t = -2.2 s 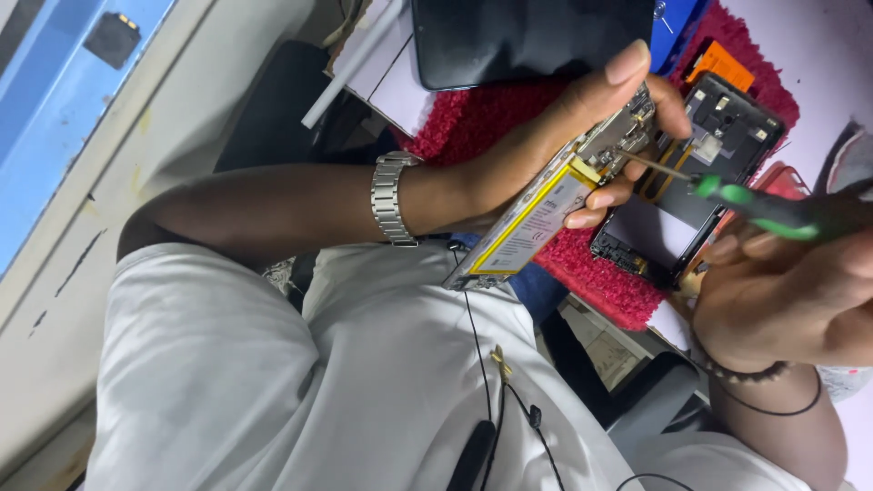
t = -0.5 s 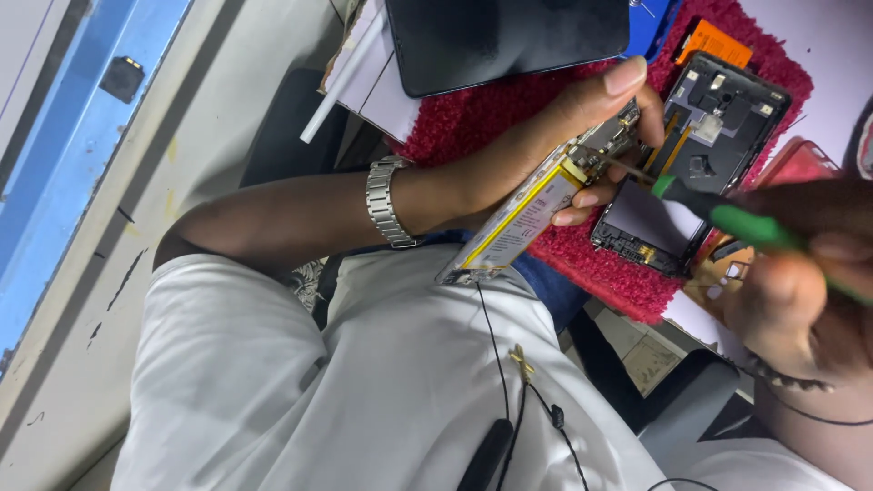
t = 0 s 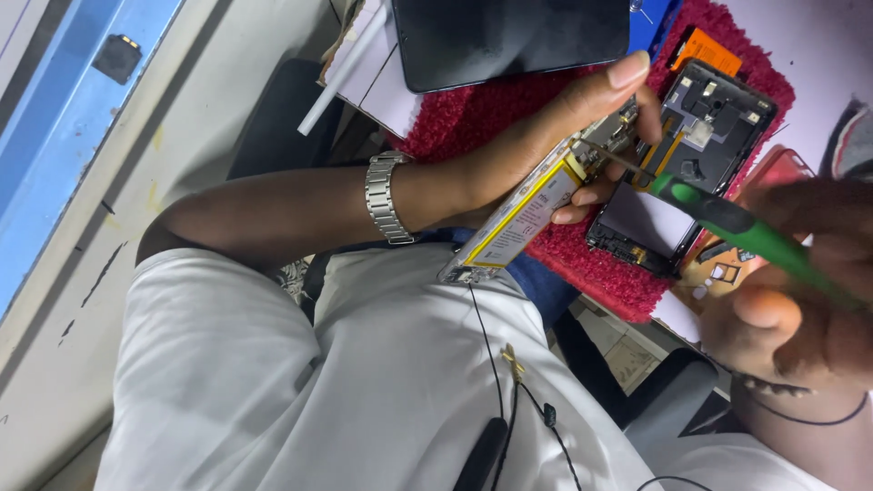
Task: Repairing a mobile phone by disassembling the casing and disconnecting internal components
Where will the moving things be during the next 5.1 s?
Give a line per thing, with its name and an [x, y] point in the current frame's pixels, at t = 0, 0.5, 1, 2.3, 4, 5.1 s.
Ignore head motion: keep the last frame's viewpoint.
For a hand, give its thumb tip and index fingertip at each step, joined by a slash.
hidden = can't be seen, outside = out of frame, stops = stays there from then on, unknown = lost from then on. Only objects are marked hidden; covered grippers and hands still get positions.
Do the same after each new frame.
opened phone with yellow-edged battery: [543, 199] [542, 198] [556, 189] [565, 202] [697, 364] [627, 268]
green and black screwdriver: [720, 218] [716, 206] [709, 215] [688, 228] [804, 388] hidden
left hand: [625, 61]/[645, 148] [622, 58]/[648, 144] [617, 66]/[677, 134] [632, 61]/[696, 144] [826, 299]/[826, 308] [674, 166]/[708, 198]
right hand: [771, 283]/[789, 252] [790, 269]/[786, 231] [763, 268]/[750, 238] [718, 282]/[776, 255] [804, 440]/[823, 449] [789, 296]/[791, 323]

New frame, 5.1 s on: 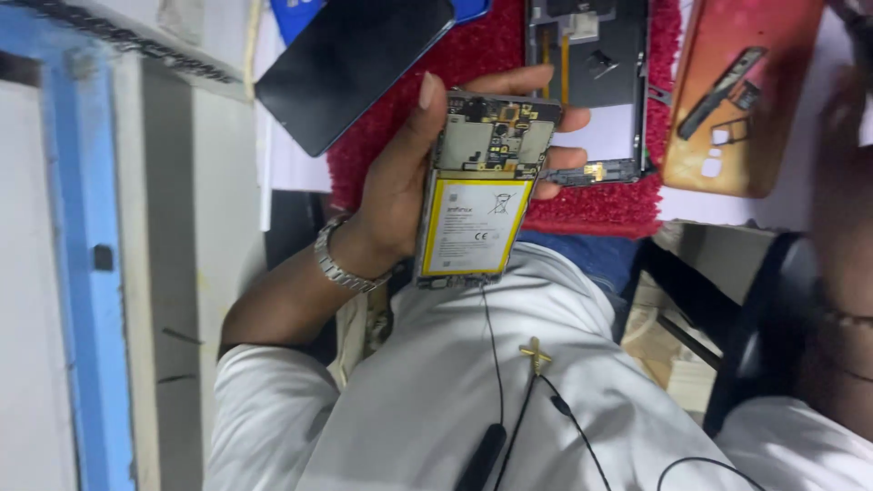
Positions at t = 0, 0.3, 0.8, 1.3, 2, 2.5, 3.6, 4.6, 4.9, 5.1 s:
opened phone with yellow-edged battery: [487, 191] [446, 180] [431, 179] [421, 178] [449, 192] [448, 189] [434, 193] [424, 175] [438, 181] [465, 193]
left hand: [427, 85]/[546, 76] [388, 71]/[508, 85] [377, 76]/[492, 83] [368, 76]/[479, 82] [389, 123]/[503, 112] [388, 100]/[502, 107] [374, 100]/[482, 115] [333, 74]/[454, 51] [349, 72]/[464, 47] [379, 117]/[416, 38]
right hand: [830, 94]/[857, 124] [587, 134]/[593, 105] [576, 149]/[547, 120] [547, 155]/[525, 121] [505, 155]/[536, 143] [505, 154]/[532, 151] [517, 151]/[542, 150] [445, 334]/[446, 248] [438, 276]/[399, 260] [460, 260]/[431, 251]

